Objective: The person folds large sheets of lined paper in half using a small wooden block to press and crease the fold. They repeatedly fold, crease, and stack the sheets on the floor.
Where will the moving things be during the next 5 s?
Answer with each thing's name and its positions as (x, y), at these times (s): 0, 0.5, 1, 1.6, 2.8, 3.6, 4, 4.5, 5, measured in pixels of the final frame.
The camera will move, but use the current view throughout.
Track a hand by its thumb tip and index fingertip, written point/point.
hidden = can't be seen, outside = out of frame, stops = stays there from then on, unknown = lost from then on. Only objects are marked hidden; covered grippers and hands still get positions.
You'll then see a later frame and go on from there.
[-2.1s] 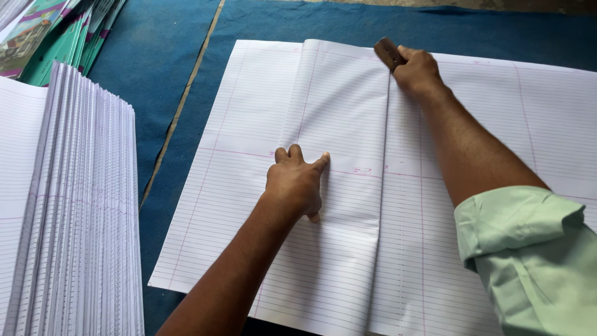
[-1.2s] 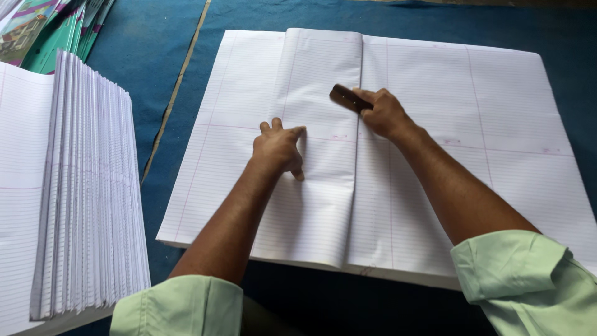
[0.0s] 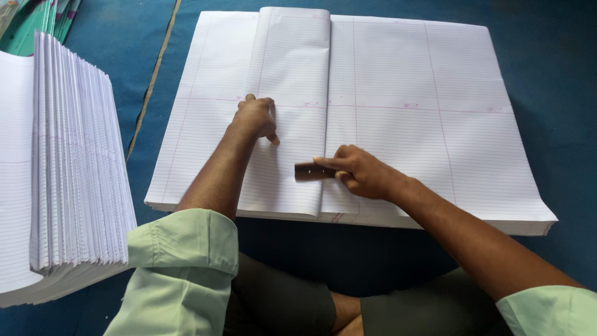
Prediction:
small dark wooden block: (314, 171) (323, 205) (364, 174) (509, 141) hidden hidden hidden hidden hidden
sheaf of lined paper sheets: (287, 106) (288, 106) (283, 106) (284, 107) (275, 105) (354, 94) (363, 96) (340, 107) (331, 111)
left hand: (280, 142)/(273, 104) (273, 132)/(273, 113) (297, 147)/(298, 136) (317, 147)/(306, 122) (304, 118)/(301, 95) (355, 56)/(358, 47) (350, 53)/(348, 37) (305, 106)/(298, 99) (303, 132)/(289, 113)
right hand: (335, 177)/(313, 161) (350, 203)/(320, 195) (385, 181)/(362, 164) (509, 151)/(510, 132) (537, 153)/(554, 142) (412, 113)/(415, 111) (406, 97)/(379, 125) (370, 135)/(375, 131) (355, 138)/(366, 124)

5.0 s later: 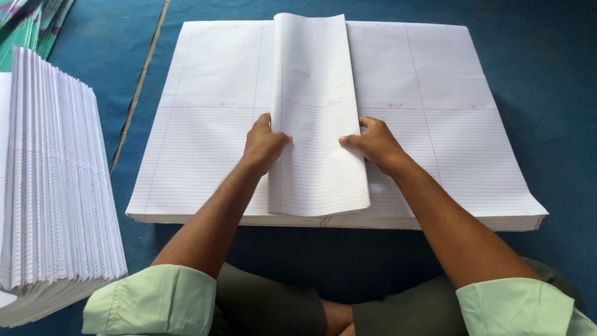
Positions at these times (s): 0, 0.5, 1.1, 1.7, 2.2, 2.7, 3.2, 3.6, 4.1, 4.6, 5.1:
sheaf of lined paper sheets: (315, 114) (264, 95) (118, 101) outside outside outside outside outside outside stops
left hand: (288, 136)/(274, 119) (232, 117)/(214, 91) (76, 121)/(49, 95) outside outside outside outside outside (128, 135)/(112, 110) (243, 172)/(240, 157) (311, 167)/(317, 153)
right hand: (341, 140)/(352, 126) (290, 121)/(301, 101) (150, 123)/(170, 93) (12, 189)/(37, 155) (3, 218)/(29, 185) (26, 216)/(48, 192) (37, 223)/(51, 174) (41, 198)/(71, 155) (152, 159)/(164, 129) (258, 171)/(262, 149) (326, 171)/(328, 149)

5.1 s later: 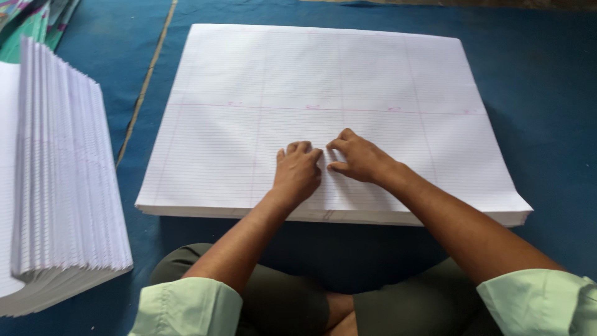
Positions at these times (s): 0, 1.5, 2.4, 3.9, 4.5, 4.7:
sheaf of lined paper sheets: (326, 110) (326, 110) (320, 110) (328, 109) (323, 110) (309, 112)
left hand: (314, 165)/(319, 152) (450, 184)/(459, 172) (453, 184)/(460, 171) (433, 114)/(433, 122) (412, 101)/(422, 112) (410, 98)/(421, 109)
right hand: (328, 169)/(330, 149) (497, 189)/(501, 191) (504, 186)/(508, 189) (483, 209)/(507, 224) (478, 220)/(499, 230) (476, 222)/(498, 231)

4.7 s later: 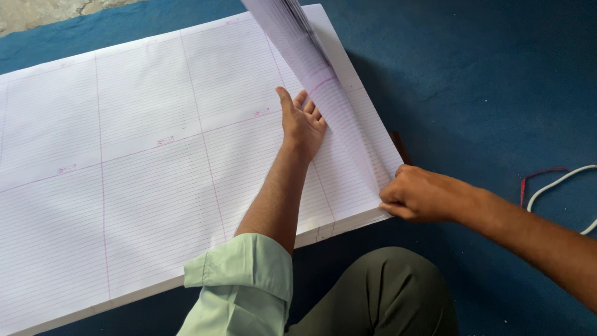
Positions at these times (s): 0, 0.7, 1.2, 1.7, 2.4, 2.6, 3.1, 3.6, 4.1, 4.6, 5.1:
left hand: (279, 91)/(306, 94) (294, 83)/(308, 85) (332, 82)/(314, 80) (332, 84)/(314, 80) (334, 87)/(330, 84) (342, 88)/(329, 83) (339, 89)/(328, 83) (331, 102)/(315, 73) (345, 90)/(333, 85) (343, 92)/(333, 85) (340, 97)/(335, 84)

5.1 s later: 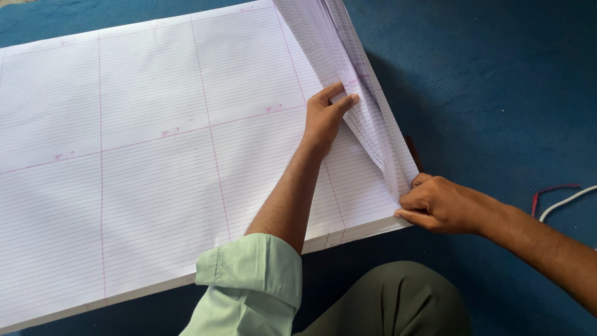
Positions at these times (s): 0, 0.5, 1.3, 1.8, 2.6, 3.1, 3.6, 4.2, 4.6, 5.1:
left hand: (356, 97)/(350, 83) (357, 89)/(353, 82) (358, 93)/(358, 95) (350, 96)/(348, 102) (358, 92)/(352, 81) (362, 95)/(342, 69) (355, 94)/(347, 80) (351, 87)/(352, 83) (361, 70)/(356, 84) (281, 95)/(275, 106)
right hand: (397, 220)/(421, 226) (397, 219)/(420, 226) (398, 220)/(420, 226) (399, 216)/(427, 217) (379, 78)/(373, 95) (391, 105)/(389, 110) (395, 109)/(399, 116) (395, 106)/(401, 113) (361, 86)/(368, 95) (274, 111)/(289, 117)

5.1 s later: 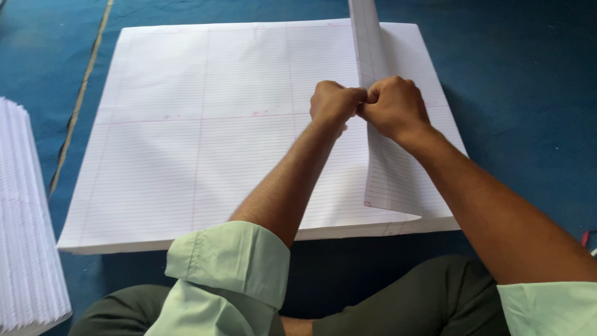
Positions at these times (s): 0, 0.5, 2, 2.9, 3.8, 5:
sheaf of lined paper sheets: (278, 115) (312, 115) (215, 122) (204, 123) (200, 123) (189, 128)
left hand: (362, 96)/(353, 105) (279, 117)/(276, 122) (119, 136)/(107, 138) (106, 140)/(100, 141) (98, 137)/(96, 140) (246, 148)/(243, 126)
right hand: (354, 109)/(367, 116) (318, 119)/(326, 117) (259, 131)/(278, 97) (259, 112)/(279, 90) (259, 126)/(276, 95) (256, 129)/(272, 102)

